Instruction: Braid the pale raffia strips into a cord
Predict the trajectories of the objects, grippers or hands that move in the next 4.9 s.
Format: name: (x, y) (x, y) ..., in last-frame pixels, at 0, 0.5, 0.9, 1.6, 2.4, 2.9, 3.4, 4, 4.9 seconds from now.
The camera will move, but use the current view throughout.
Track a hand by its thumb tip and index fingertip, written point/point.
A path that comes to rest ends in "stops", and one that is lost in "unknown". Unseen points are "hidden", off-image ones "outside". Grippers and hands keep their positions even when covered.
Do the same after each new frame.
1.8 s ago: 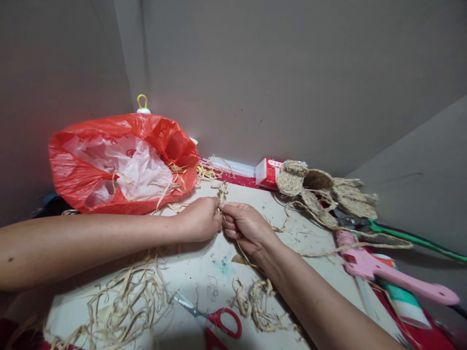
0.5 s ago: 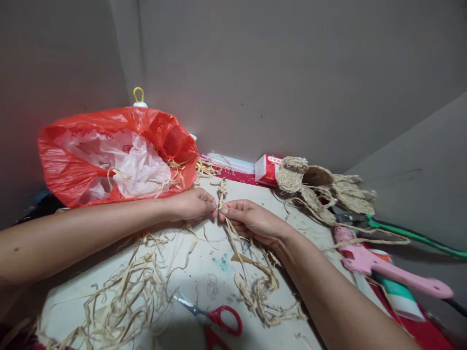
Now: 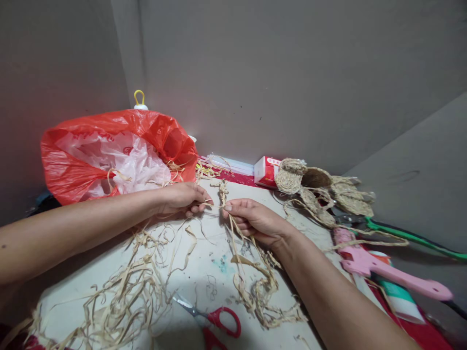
left hand: (208, 203)/(212, 204) (211, 198)/(211, 199) (220, 208)/(220, 209) (217, 211)/(219, 207) (219, 208)/(213, 210) (218, 203)/(211, 206) (223, 215)/(229, 222) (214, 206)/(216, 207) (222, 210)/(220, 219)

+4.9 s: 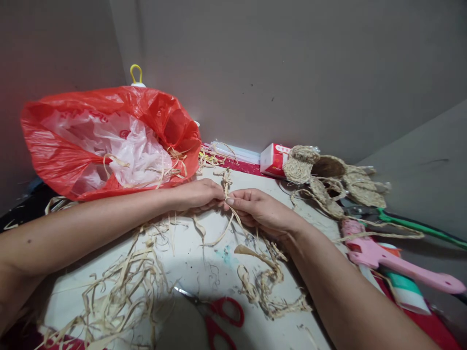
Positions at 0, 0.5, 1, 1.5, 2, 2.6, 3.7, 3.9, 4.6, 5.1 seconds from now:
left hand: (226, 200)/(224, 209) (229, 197)/(221, 206) (222, 197)/(218, 207) (228, 196)/(215, 202) (226, 191)/(220, 199) (225, 196)/(218, 200) (217, 208)/(221, 212) (218, 206)/(223, 209) (224, 196)/(222, 207) (220, 198)/(219, 207)
right hand: (224, 199)/(229, 210) (223, 203)/(230, 211) (220, 201)/(223, 211) (221, 208)/(224, 215) (197, 300)/(218, 314) (217, 199)/(227, 206) (215, 196)/(234, 208) (214, 195)/(233, 210) (219, 198)/(225, 208) (218, 203)/(224, 214)

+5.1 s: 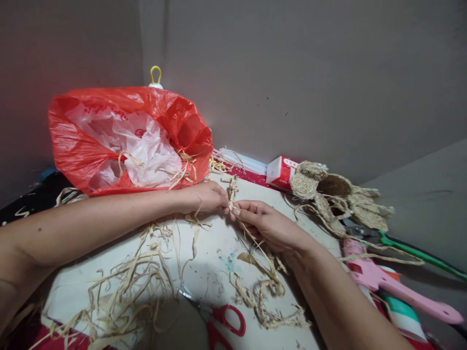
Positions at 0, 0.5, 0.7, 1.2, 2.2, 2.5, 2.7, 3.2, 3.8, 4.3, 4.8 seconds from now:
braided raffia cord: (232, 199) (233, 200) (233, 201) (234, 197) (233, 195) (233, 196) (235, 198) (240, 197) stops
left hand: (229, 205)/(228, 214) (233, 209)/(230, 218) (231, 209)/(229, 218) (233, 207)/(221, 209) (239, 209)/(235, 218) (237, 210)/(235, 216) (236, 205)/(231, 212) (204, 164)/(190, 164) (189, 167)/(184, 161) (182, 105)/(182, 103) (152, 149)/(162, 146)
right hand: (228, 210)/(232, 220) (232, 212)/(234, 224) (236, 212)/(245, 226) (230, 218)/(233, 225) (228, 199)/(234, 218) (231, 202)/(237, 216) (233, 202)/(240, 214) (243, 198)/(251, 210) (242, 198)/(251, 210) (241, 198)/(250, 211) (236, 201)/(247, 210)

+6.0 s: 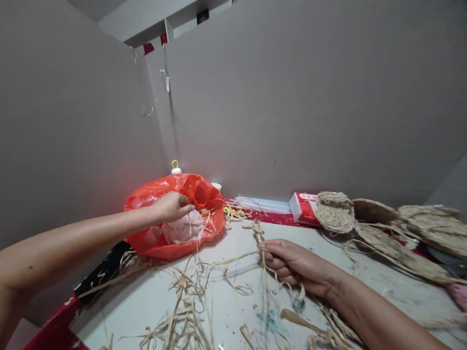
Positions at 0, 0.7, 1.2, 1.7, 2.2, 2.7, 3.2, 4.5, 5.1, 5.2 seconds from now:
pile of loose raffia strips: (182, 316) (182, 316) (182, 316) (182, 316) (182, 316) (182, 316) hidden (209, 257) stops
small bunch of raffia scraps: hidden hidden hidden hidden hidden hidden hidden hidden outside (92, 343)
left hand: (190, 210)/(187, 216) (207, 230)/(209, 228) (209, 226)/(214, 227) (212, 222)/(212, 218) (203, 209)/(204, 208) (199, 208)/(202, 205) unknown
right hand: (255, 246)/(272, 256) (255, 247)/(272, 257) (255, 247)/(272, 257) (255, 247)/(273, 258) (255, 247)/(272, 258) (255, 247)/(274, 259) (256, 247)/(275, 259) (256, 250)/(277, 264) (253, 250)/(274, 266) unknown

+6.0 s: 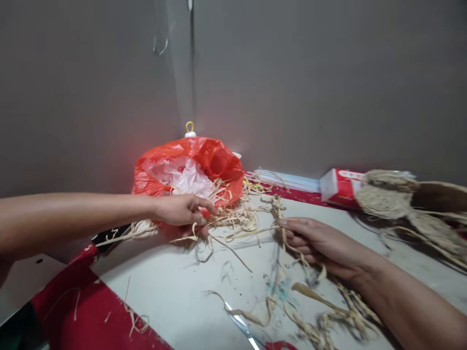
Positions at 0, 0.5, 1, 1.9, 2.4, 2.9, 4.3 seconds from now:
left hand: (207, 225)/(219, 221) (215, 204)/(215, 208) (232, 223)/(226, 227) (201, 189)/(214, 180) (217, 195)/(206, 201) (224, 182)/(220, 190) (182, 238)/(174, 241)

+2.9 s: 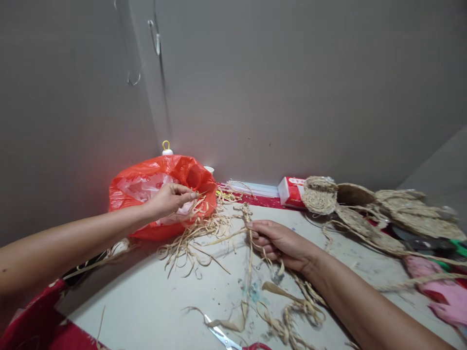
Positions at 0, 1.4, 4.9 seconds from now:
left hand: (197, 197)/(195, 204) (161, 256)/(152, 260) (239, 277)/(245, 289)

